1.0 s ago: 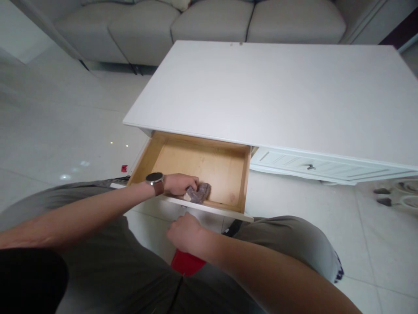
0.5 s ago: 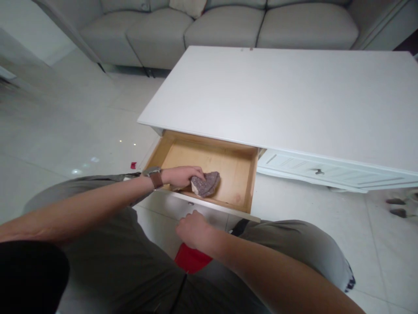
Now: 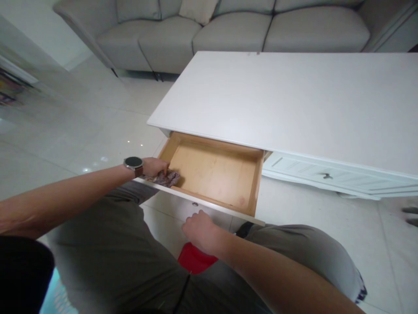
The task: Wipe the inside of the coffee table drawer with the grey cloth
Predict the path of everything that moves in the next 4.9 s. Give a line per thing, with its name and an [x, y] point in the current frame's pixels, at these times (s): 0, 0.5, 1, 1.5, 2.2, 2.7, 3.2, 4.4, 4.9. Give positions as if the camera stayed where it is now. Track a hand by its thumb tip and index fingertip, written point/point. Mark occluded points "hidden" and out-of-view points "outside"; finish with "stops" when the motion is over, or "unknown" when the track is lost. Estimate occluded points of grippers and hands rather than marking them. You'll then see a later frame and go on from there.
grey patterned cloth: [166, 179] [196, 159] [195, 161] [198, 155] [232, 164] [187, 158] [185, 172] [238, 186] [239, 167]
left hand: [161, 176]/[164, 178] [184, 167]/[194, 157] [194, 174]/[203, 158] [201, 169]/[205, 150] [237, 182]/[243, 160] [185, 173]/[190, 155] [179, 177]/[190, 169] [237, 197]/[247, 180] [241, 182]/[248, 162]
right hand: [191, 234]/[189, 234] [191, 234]/[190, 234] [186, 229]/[186, 231] [203, 203]/[200, 197] [202, 203]/[200, 199] [202, 202]/[200, 198] [203, 202]/[200, 198] [204, 206]/[201, 205] [202, 205]/[200, 206]

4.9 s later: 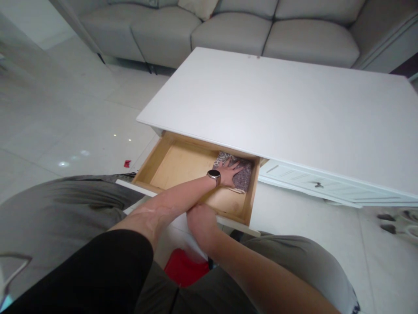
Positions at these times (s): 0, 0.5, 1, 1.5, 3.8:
grey patterned cloth: [234, 172] [183, 157] [161, 150] hidden [243, 221]
left hand: [235, 188]/[244, 168] [180, 165]/[185, 152] [154, 156]/[158, 145] unknown
right hand: [195, 214]/[192, 214] [195, 211]/[193, 207] [196, 210]/[193, 207] [196, 210]/[192, 208] [230, 160]/[235, 164]

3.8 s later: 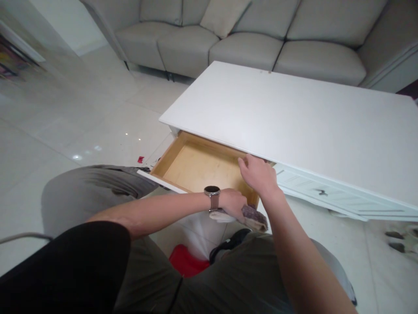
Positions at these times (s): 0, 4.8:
grey patterned cloth: [248, 216] [183, 158]
left hand: [248, 228]/[245, 219] [231, 215]/[236, 210]
right hand: [240, 159]/[243, 164] [184, 173]/[178, 159]

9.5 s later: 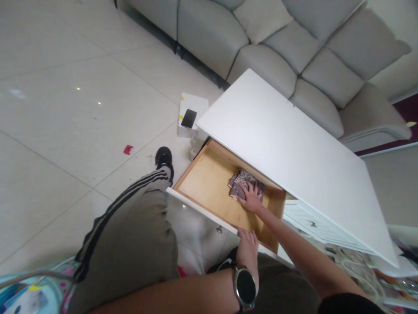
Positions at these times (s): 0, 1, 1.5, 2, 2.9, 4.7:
grey patterned cloth: [246, 186] [206, 185] [233, 202] [206, 184] [253, 199] [267, 219]
right hand: [236, 196]/[238, 183] [198, 194]/[199, 178] [225, 215]/[225, 192] [194, 195]/[199, 175] [254, 215]/[247, 196] [273, 224]/[270, 217]

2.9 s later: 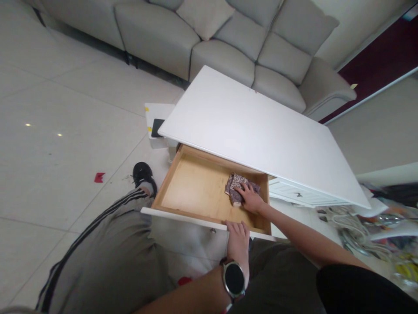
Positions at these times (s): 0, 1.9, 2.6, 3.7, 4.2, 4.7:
grey patterned cloth: [240, 189] [255, 204] [239, 218] hidden [263, 214] [239, 227]
left hand: [241, 236]/[244, 223] [243, 235]/[245, 223] [262, 277]/[261, 273] [249, 278]/[251, 276] [249, 284]/[251, 284] [246, 286]/[248, 282]
right hand: [244, 204]/[234, 188] [261, 207]/[257, 201] [241, 223]/[230, 224] unknown

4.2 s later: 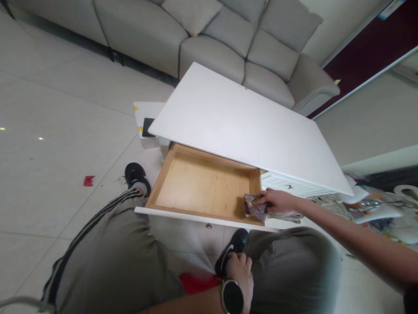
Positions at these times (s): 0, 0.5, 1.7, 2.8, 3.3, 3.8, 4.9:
grey patterned cloth: [256, 207] [234, 220] [233, 183] [201, 175] [172, 169] [185, 173] [201, 175]
wooden drawer with white front: [205, 188] [205, 188] [219, 175] stops
left hand: [245, 273]/[247, 272] [242, 275]/[244, 271] [212, 230]/[212, 214] unknown
right hand: [269, 210]/[256, 208] [247, 234]/[234, 215] [234, 194]/[233, 177] [207, 184]/[203, 169] [178, 175]/[173, 161] [191, 181]/[185, 162] [206, 187]/[206, 168]

